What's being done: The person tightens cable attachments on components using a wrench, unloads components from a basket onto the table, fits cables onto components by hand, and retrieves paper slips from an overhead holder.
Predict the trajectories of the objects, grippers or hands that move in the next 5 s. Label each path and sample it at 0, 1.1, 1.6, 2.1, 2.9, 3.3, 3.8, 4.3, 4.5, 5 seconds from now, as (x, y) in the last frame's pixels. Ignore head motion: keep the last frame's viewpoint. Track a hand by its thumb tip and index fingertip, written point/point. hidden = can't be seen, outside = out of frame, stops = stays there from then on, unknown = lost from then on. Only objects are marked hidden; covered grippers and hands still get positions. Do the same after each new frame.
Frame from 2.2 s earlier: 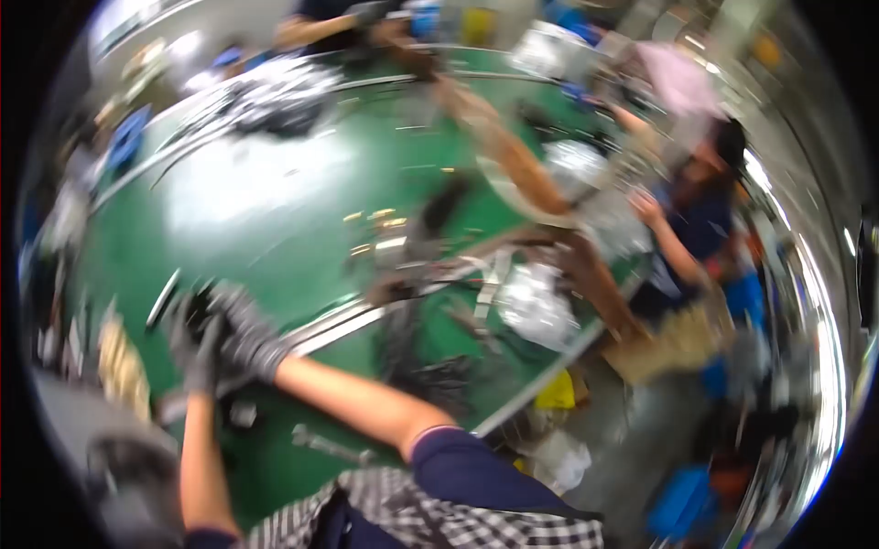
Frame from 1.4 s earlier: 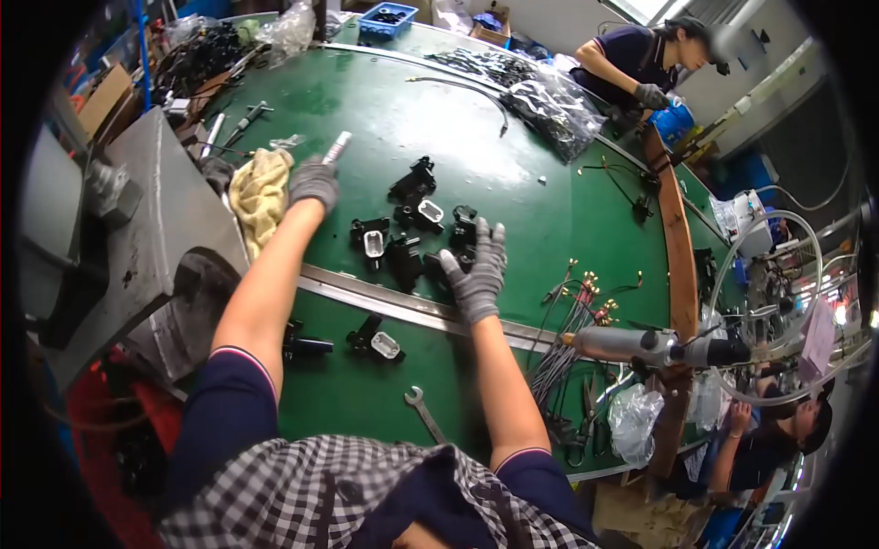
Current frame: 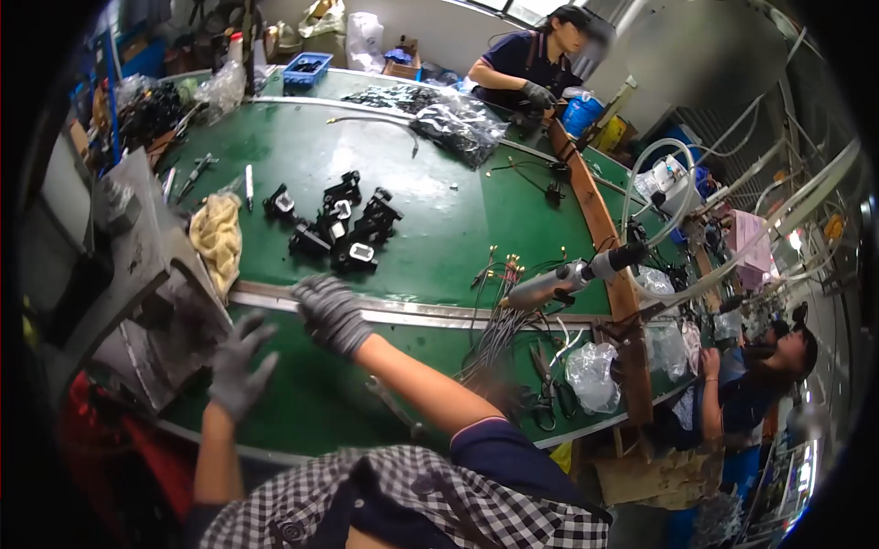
handful of black plastic components: hidden (186, 507) (184, 511) hidden hidden hidden (130, 506) (322, 306) (328, 266) (329, 242)
left hand: (272, 362)/(270, 333) (178, 516)/(176, 508) (158, 507)/(167, 498) (194, 512)/(193, 499) unknown
right hand: (305, 302)/(297, 281) (179, 507)/(180, 499) (167, 507)/(159, 491) (157, 509)/(150, 488) (142, 530)/(137, 519) unknown

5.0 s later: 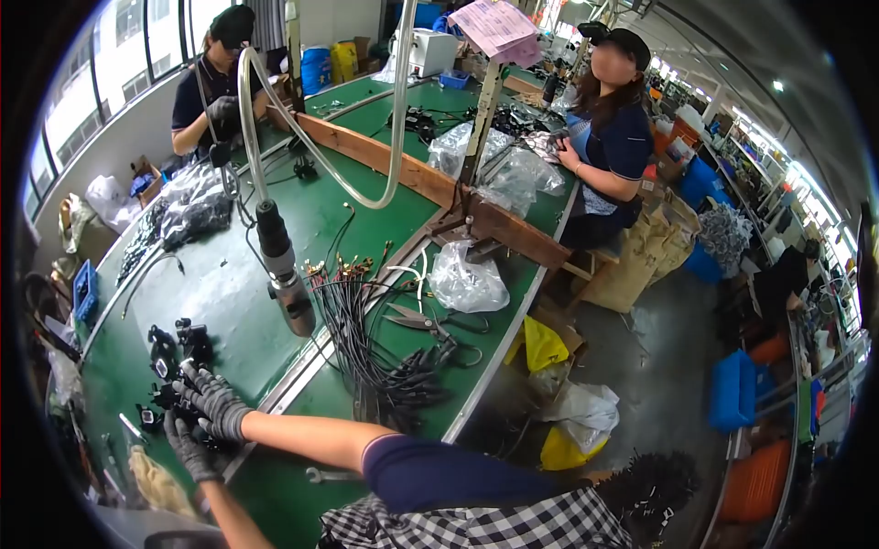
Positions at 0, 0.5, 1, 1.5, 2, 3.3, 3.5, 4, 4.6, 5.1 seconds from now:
handful of black plastic components: (192, 412) (204, 432) (204, 432) hidden hidden hidden hidden hidden hidden hidden
left hand: (178, 421)/(169, 410) outside/(214, 532) outside outside outside outside outside outside unknown
right hand: (204, 423)/(180, 381) outside unknown

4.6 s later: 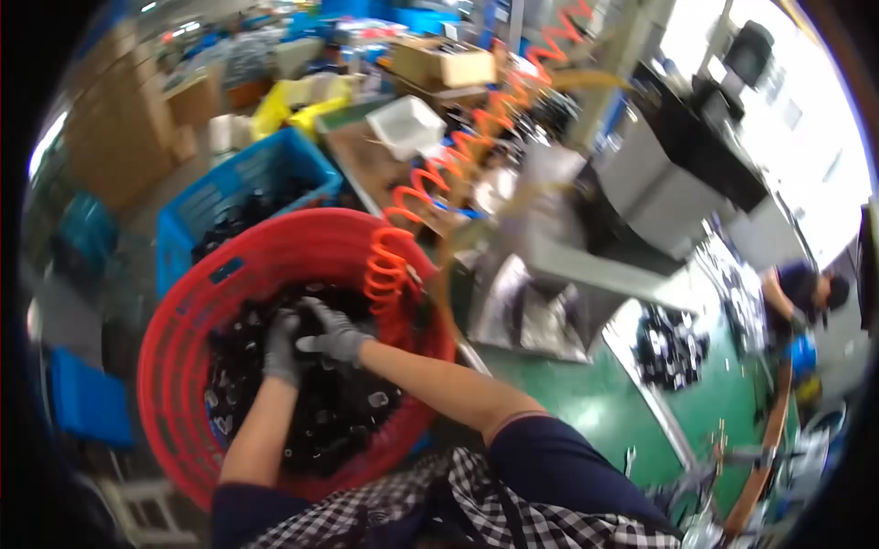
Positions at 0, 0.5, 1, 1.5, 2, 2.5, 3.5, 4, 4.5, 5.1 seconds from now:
handful of black plastic components: (305, 329) (376, 426) (706, 413) (672, 383) (674, 374) (684, 389) hidden hidden hidden hidden
left hand: (290, 322)/(301, 311) (319, 437)/(311, 385) (692, 420)/(696, 397) (661, 383)/(674, 361) (625, 380)/(638, 361) (637, 450)/(640, 447) (637, 468)/(649, 466) (640, 469)/(649, 467) (647, 469)/(653, 467) (657, 415)/(671, 402)
right hand: (300, 350)/(309, 299) (413, 487)/(431, 406) (678, 441)/(712, 409) (660, 405)/(686, 378) (661, 395)/(681, 371) (733, 507)/(740, 499) unknown

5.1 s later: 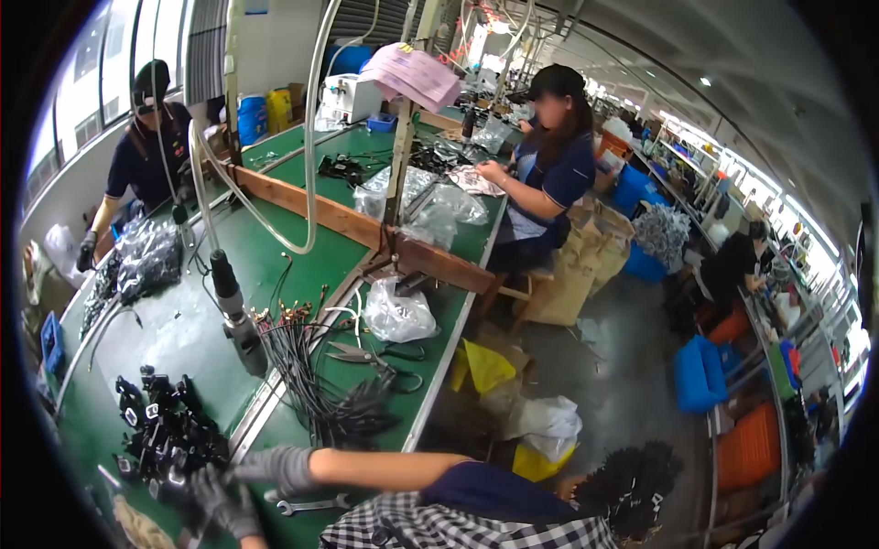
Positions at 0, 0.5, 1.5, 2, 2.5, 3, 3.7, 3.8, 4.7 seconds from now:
black plastic component: hidden hidden (231, 479) (218, 489) (215, 490) (223, 478) (221, 479) (218, 478) (211, 456)
black cable with brass tip: hidden hidden hidden hidden hidden (279, 368) (245, 442) (247, 439) (248, 429)
left hand: (231, 483)/(210, 471) (229, 485)/(215, 474) (233, 488)/(216, 483) (212, 477)/(208, 458) (195, 479)/(212, 472) (230, 480)/(233, 470) (205, 482)/(212, 471) (203, 475)/(212, 469) (182, 457)/(194, 453)
right hand: (274, 496)/(241, 468) (237, 480)/(220, 463) (249, 482)/(230, 458) (253, 509)/(253, 498) (293, 453)/(286, 442) (250, 358)/(253, 353) (225, 478)/(217, 460) (227, 473)/(221, 459) (231, 466)/(229, 452)

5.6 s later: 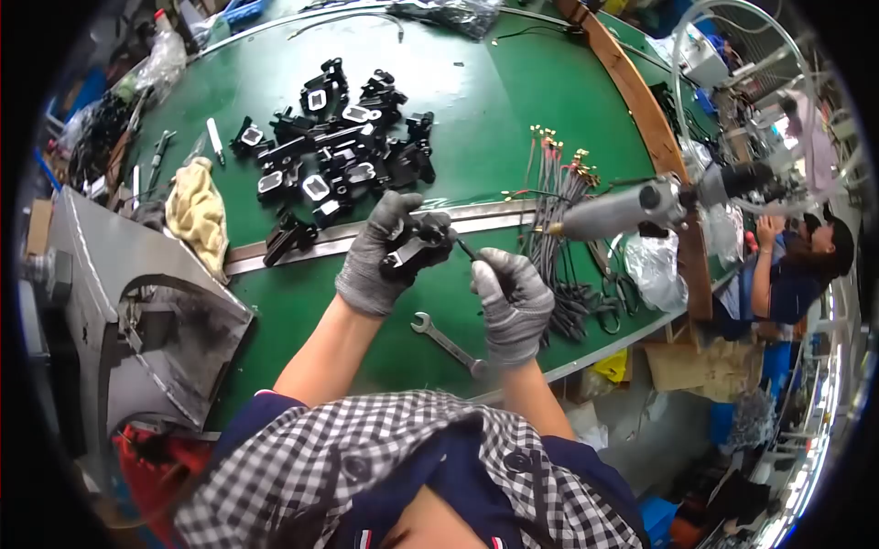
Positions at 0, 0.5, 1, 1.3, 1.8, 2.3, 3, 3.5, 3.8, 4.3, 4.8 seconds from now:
black plastic component: (420, 243) (425, 253) (430, 268) (438, 263) (430, 266) (432, 274) (416, 267) (438, 280) (416, 281) (511, 300) hidden
black cable with brass tip: (471, 254) (479, 238) (470, 245) (465, 249) (457, 256) (452, 282) (440, 266) (463, 273) (454, 317) (478, 331) hidden
left hand: (385, 195)/(423, 198) (414, 215)/(428, 202) (414, 206)/(451, 217) (428, 221)/(446, 213) (451, 258)/(451, 240) (446, 256)/(445, 253) (425, 228)/(429, 243) (457, 267)/(455, 261) (437, 272)/(433, 264) (533, 303)/(543, 290) (815, 143)/(799, 144)
right hand: (478, 268)/(481, 259) (478, 253)/(482, 238) (443, 296)/(444, 278) (465, 275)/(452, 269) (475, 267)/(460, 277) (456, 278)/(464, 269) (434, 264)/(444, 259) (468, 264)/(471, 259) (506, 297)/(506, 278) (835, 212)/(833, 208) (819, 148)/(823, 148)

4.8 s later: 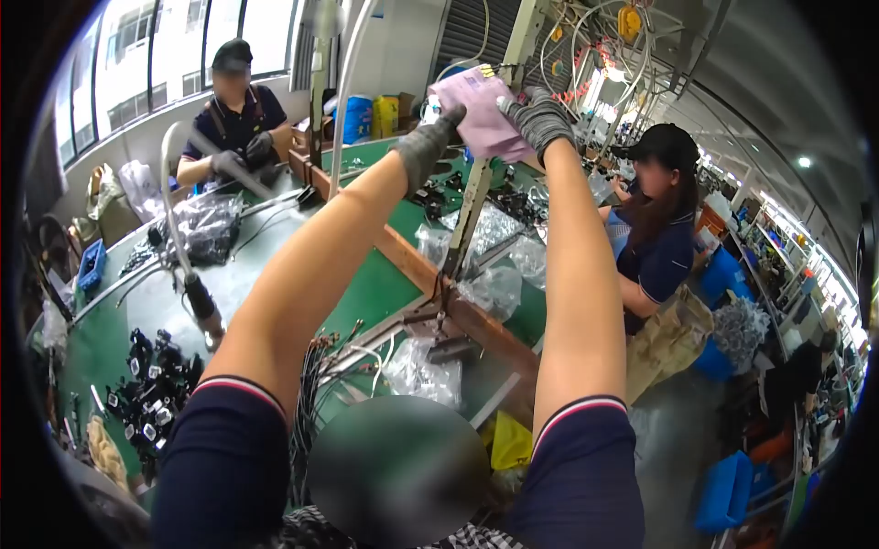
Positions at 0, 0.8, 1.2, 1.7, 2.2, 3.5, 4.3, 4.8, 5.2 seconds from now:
stack of pink paper slips: (481, 114) (485, 98) (484, 90) (486, 77) (438, 118) (190, 464) (256, 455) (236, 460) (236, 460)
single pink paper slip: hidden hidden hidden hidden hidden (447, 282) (309, 485) (252, 524) (260, 519)
left hand: (466, 110)/(468, 131) (472, 64)/(465, 68) (487, 65)/(485, 68) (470, 62)/(478, 66) (408, 93)/(412, 87) (176, 463)/(172, 446) (256, 460)/(266, 459) (235, 520)/(223, 482) (237, 518)/(262, 504)
right hand: (502, 101)/(519, 94) (511, 59)/(506, 76) (508, 54)/(517, 69) (510, 51)/(511, 63) (513, 61)/(498, 79) (438, 287)/(440, 284) (307, 459)/(314, 457) (245, 507)/(258, 507) (255, 498)/(274, 503)

